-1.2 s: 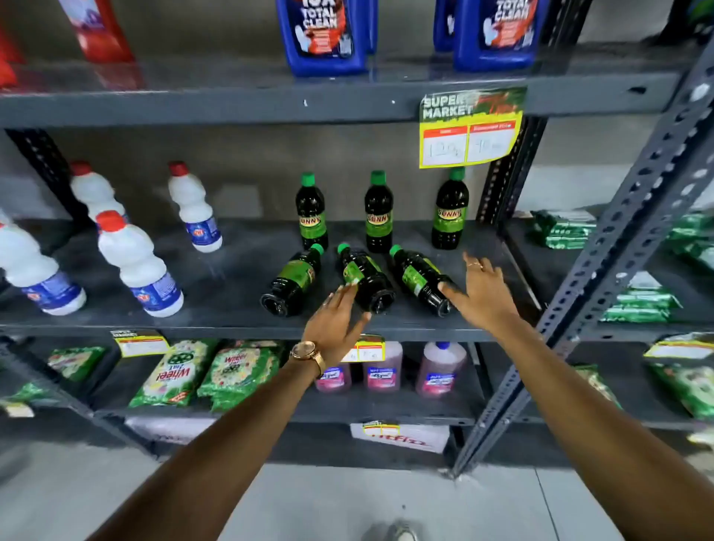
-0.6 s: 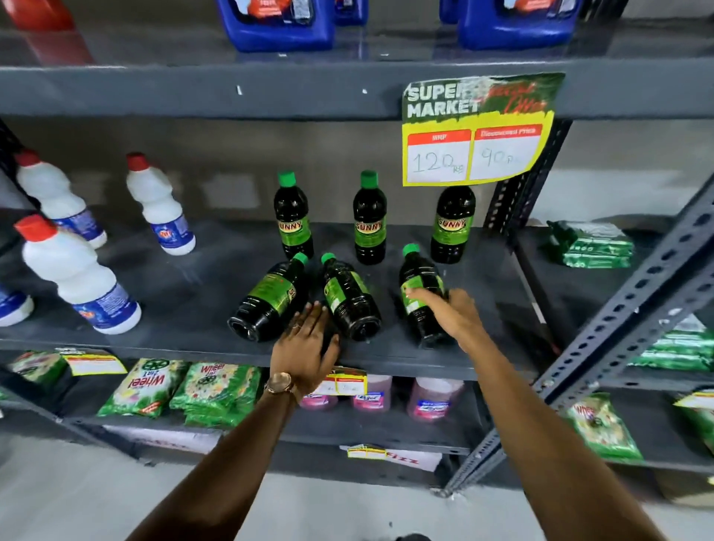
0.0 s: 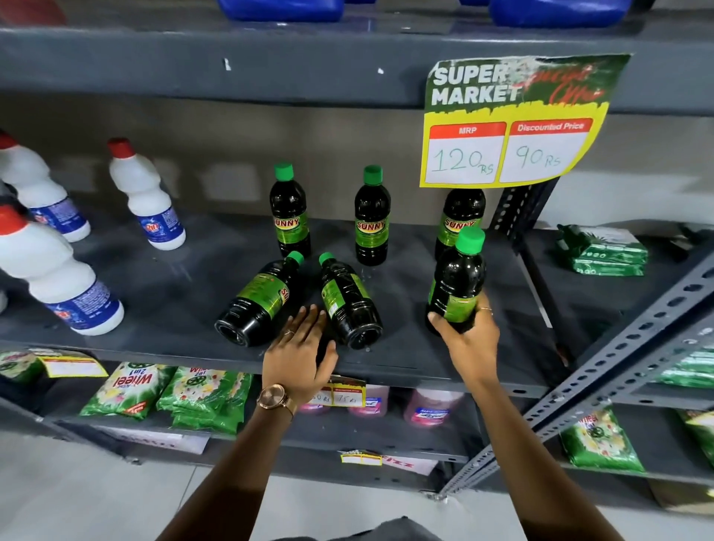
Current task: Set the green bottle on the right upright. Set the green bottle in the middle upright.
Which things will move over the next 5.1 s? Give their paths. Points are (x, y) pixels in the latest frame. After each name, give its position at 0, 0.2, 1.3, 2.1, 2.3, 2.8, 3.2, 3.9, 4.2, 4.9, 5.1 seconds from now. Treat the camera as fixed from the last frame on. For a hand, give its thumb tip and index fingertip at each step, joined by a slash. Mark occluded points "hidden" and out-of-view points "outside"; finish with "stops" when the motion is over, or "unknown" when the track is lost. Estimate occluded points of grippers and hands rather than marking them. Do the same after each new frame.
dark bottle with green cap and label: (457, 284) (451, 271) (478, 319) (480, 325) stops
dark bottle with green cap and label: (349, 301) (349, 301) (349, 301) (349, 301) (349, 301) (342, 286) (372, 269) (373, 264) (373, 269) (375, 316) (375, 315)
left hand: (330, 341)/(319, 316) (330, 342)/(319, 316) (331, 343)/(318, 320) (315, 359)/(315, 321) (241, 316)/(247, 284) (222, 300)/(218, 275) stops
right hand: (429, 318)/(463, 288) (408, 300)/(455, 279) (440, 367)/(468, 337) (436, 384)/(479, 369) (345, 355)/(379, 347) (321, 293)/(348, 291) (343, 297)/(382, 274) (328, 290)/(384, 279) (340, 309)/(379, 281) (337, 369)/(378, 333) (337, 370)/(379, 332)

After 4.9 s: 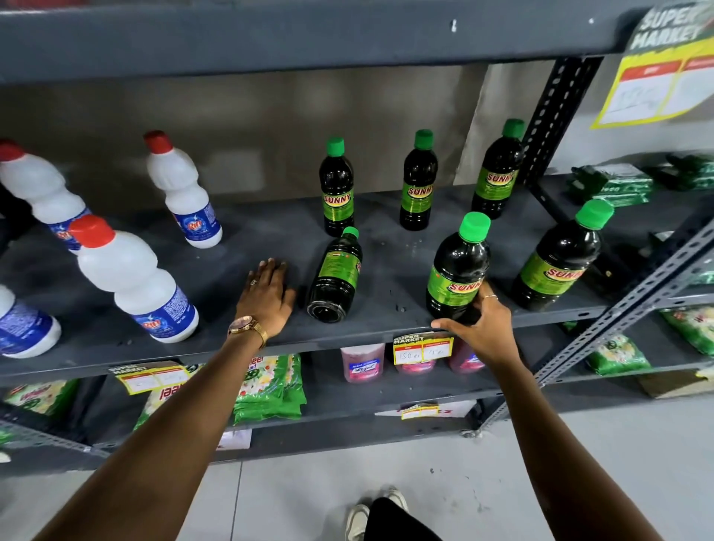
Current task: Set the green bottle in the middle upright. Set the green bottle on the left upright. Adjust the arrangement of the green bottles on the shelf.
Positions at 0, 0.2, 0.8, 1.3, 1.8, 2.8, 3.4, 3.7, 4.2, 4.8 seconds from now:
dark bottle with green cap and label: (559, 259) (559, 259) (559, 259) (559, 259) (559, 259) (559, 259) (559, 259) (559, 259) (556, 262) (539, 263)
dark bottle with green cap and label: (459, 271) (458, 270) (458, 270) (458, 270) (458, 270) (458, 270) (458, 270) (458, 270) (458, 270) (439, 274)
dark bottle with green cap and label: (336, 276) (336, 276) (336, 276) (355, 249) (352, 237) (350, 266) (345, 280) stops
left hand: (288, 288)/(281, 262) (288, 288)/(280, 262) (288, 288)/(281, 262) (288, 287)/(279, 260) (288, 286)/(279, 260) (288, 287)/(280, 262) (287, 287)/(279, 261) (277, 301)/(257, 279) (479, 320)/(423, 279) (461, 321)/(423, 293)
right hand: (431, 325)/(457, 287) (430, 326)/(456, 286) (323, 255)/(358, 292) (343, 252)/(358, 261) (336, 276)/(360, 240) (335, 323)/(352, 289) (333, 341)/(352, 293) (364, 350)/(386, 298) (520, 307)/(558, 272) (519, 315)/(540, 279)

